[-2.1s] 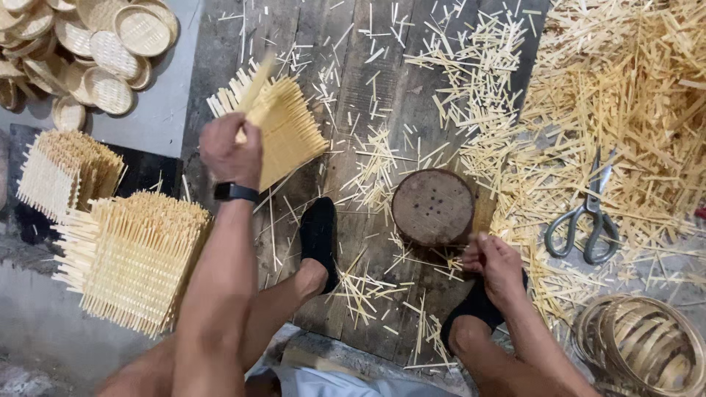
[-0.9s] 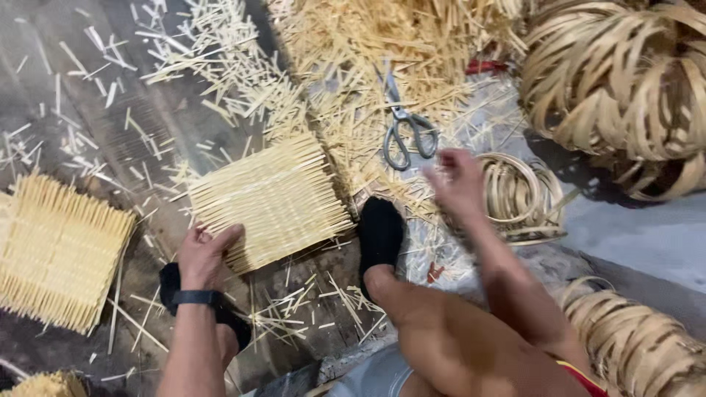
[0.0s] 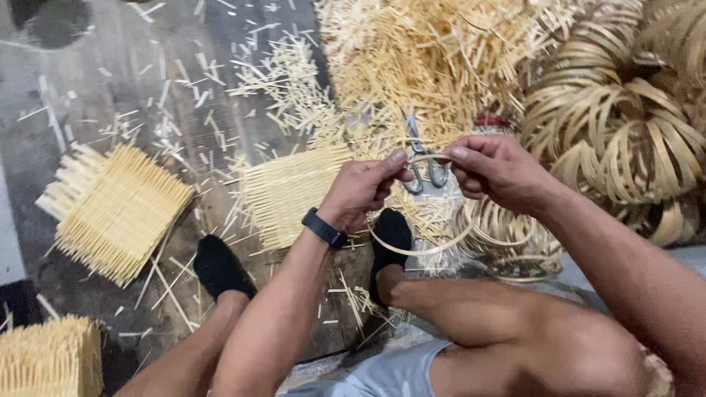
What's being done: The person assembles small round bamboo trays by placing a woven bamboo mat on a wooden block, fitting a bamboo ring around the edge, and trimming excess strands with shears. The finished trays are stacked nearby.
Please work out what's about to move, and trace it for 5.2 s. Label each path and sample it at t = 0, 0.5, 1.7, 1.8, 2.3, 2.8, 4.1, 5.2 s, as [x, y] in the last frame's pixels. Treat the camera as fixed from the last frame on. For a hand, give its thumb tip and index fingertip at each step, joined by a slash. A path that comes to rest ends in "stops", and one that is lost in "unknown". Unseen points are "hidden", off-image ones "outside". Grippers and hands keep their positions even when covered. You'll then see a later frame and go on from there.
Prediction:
woven bamboo mat: [296, 195] [296, 195] [296, 195] [296, 195] [296, 195] [296, 195] [308, 170] [318, 160]
thin bamboo ring: [421, 205] [383, 205] [338, 190] [336, 194] [306, 185] [306, 186] [315, 182] [320, 169]
left hand: [392, 154]/[400, 173] [340, 163]/[343, 186] [286, 151]/[296, 169] [289, 149]/[288, 170] [269, 183]/[264, 179] [273, 193]/[270, 190] [303, 158]/[304, 153] [311, 186]/[302, 169]
right hand: [462, 146]/[450, 161] [406, 146]/[417, 169] [382, 136]/[384, 163] [373, 141]/[386, 169] [342, 173]/[347, 167] [342, 178]/[344, 171] [304, 235]/[301, 197] [414, 121]/[425, 124]

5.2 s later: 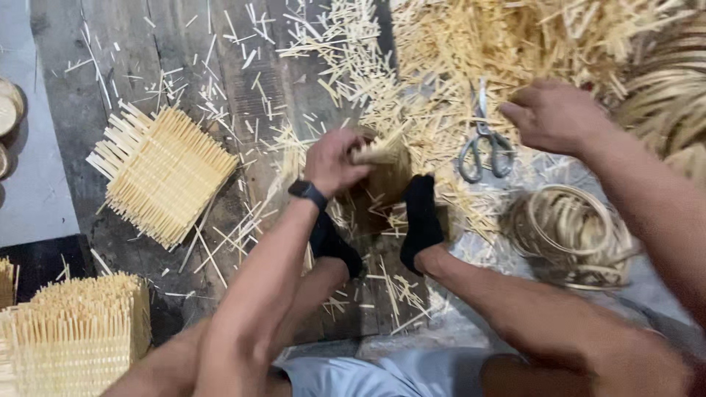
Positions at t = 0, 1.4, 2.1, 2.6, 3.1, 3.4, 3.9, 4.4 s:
woven bamboo mat: [382, 150] [370, 122] [377, 131] [384, 136] [378, 141] [378, 145] [368, 136] [369, 140]
thin bamboo ring: [381, 157] [365, 160] [380, 164] [381, 170] [375, 173] stops
round wooden block with handle: [382, 176] [365, 162] [380, 167] [383, 173] [377, 175] stops
grey metal shears: [482, 132] [468, 160] [434, 164] [439, 158] [437, 158] [434, 158] stops
left hand: [366, 171]/[358, 152] [389, 181]/[358, 148] [398, 191]/[370, 149] [384, 200]/[385, 153] [399, 193]/[372, 153] [392, 204]/[385, 163] [389, 206]/[378, 159] [382, 197]/[363, 150]
right hand: [501, 112]/[511, 115] [427, 186]/[428, 195] [443, 179]/[463, 171] [450, 170]/[460, 164] [439, 174]/[461, 161] [443, 169]/[457, 160] [434, 172]/[457, 163] [441, 171]/[456, 160]

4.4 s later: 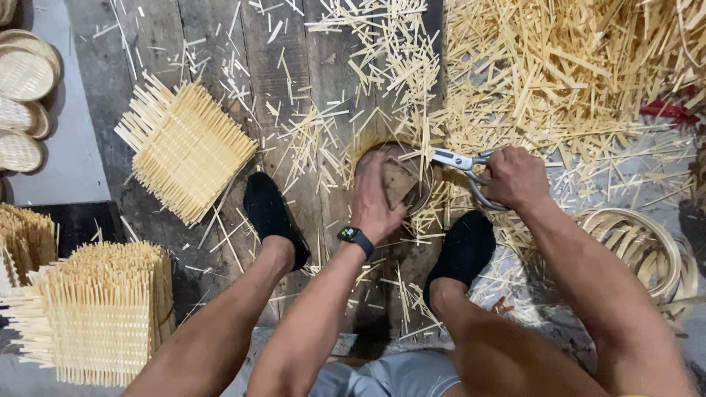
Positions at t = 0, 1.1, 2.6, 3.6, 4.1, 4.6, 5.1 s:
woven bamboo mat: [388, 143] [408, 145] [418, 153] [401, 178] [392, 191] [283, 44] hidden
thin bamboo ring: [393, 179] [403, 180] [412, 190] [406, 180] [392, 191] [283, 44] hidden
round wooden block with handle: [394, 179] [404, 180] [412, 191] [407, 179] [424, 211] [450, 210] [385, 195]
grey metal shears: [464, 163] [464, 160] [541, 140] stops
left hand: [400, 203]/[383, 151] [414, 211]/[416, 159] [384, 154]/[377, 146] [380, 197]/[385, 192] [367, 167]/[376, 173] [303, 128]/[306, 120] [357, 171]/[349, 158]
right hand: [477, 175]/[499, 163] [476, 175]/[499, 166] [442, 189]/[448, 189] [445, 195]/[442, 197] [436, 208]/[429, 202] [471, 210]/[451, 202] [416, 198]/[409, 189]

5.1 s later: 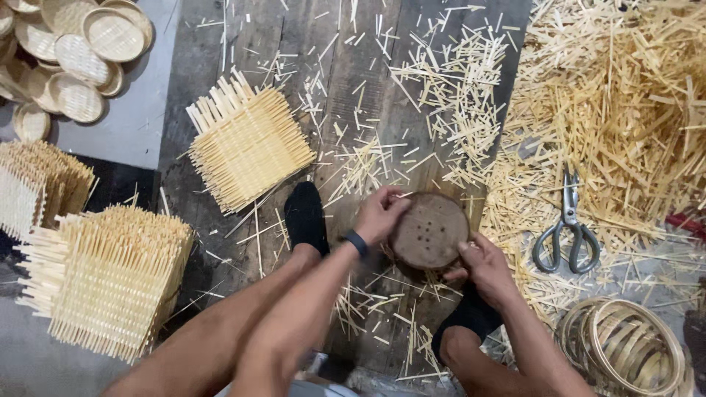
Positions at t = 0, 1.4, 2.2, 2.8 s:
woven bamboo mat: [252, 148] [438, 221] [442, 214] [442, 214]
thin bamboo ring: [635, 346] [635, 346] [656, 338] [647, 331]
left hand: [406, 201]/[399, 188] [398, 218]/[375, 192] [366, 173]/[341, 152] [629, 298]/[646, 281]
right hand: [463, 240]/[453, 230] [472, 233]/[475, 227] [625, 340]/[634, 342] outside

